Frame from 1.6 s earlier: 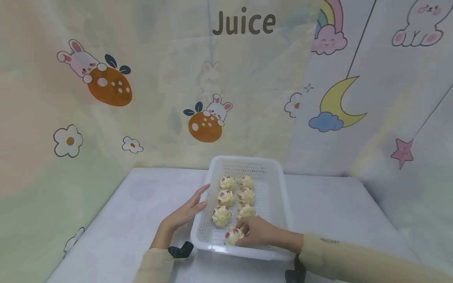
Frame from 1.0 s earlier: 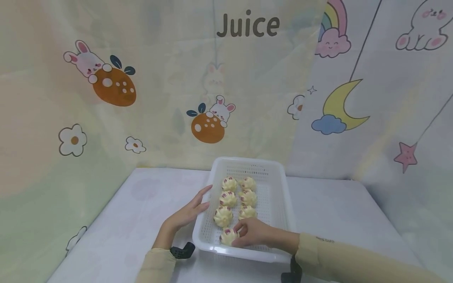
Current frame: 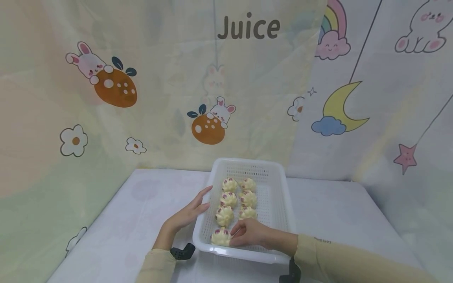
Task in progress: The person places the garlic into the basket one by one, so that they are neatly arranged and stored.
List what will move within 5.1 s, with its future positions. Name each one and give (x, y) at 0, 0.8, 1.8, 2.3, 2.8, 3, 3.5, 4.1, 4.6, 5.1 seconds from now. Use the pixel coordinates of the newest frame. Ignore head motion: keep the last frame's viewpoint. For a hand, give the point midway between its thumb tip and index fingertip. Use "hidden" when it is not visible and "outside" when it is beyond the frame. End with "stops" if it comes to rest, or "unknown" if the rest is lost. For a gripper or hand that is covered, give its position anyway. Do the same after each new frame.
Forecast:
cream garlic bulb with purple marks: (222, 237) (232, 236) stops
cream garlic bulb with purple marks: hidden hidden (310, 257) (309, 257) (311, 257) (312, 245) (313, 237) (314, 237) (313, 235) (308, 234)
right hand: (232, 242) (237, 233) (314, 226) (312, 255) (314, 258) (315, 248) (314, 236) (313, 230) (314, 235) (304, 231)

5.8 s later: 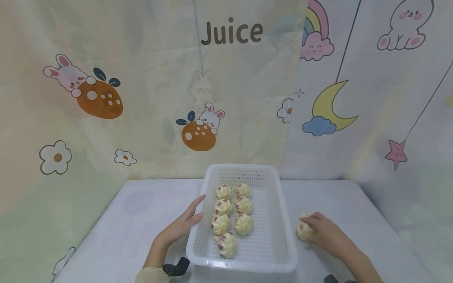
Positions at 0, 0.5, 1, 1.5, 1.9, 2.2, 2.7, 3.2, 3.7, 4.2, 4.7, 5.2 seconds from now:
cream garlic bulb with purple marks: (306, 230) (307, 229) (306, 214) (299, 208) (285, 216) (277, 220) (268, 228) (258, 244) (254, 249) (248, 248) (243, 248) (237, 245)
right hand: (306, 233) (308, 232) (310, 216) (304, 210) (291, 218) (283, 223) (273, 230) (261, 245) (255, 254) (250, 253) (244, 252) (241, 246)

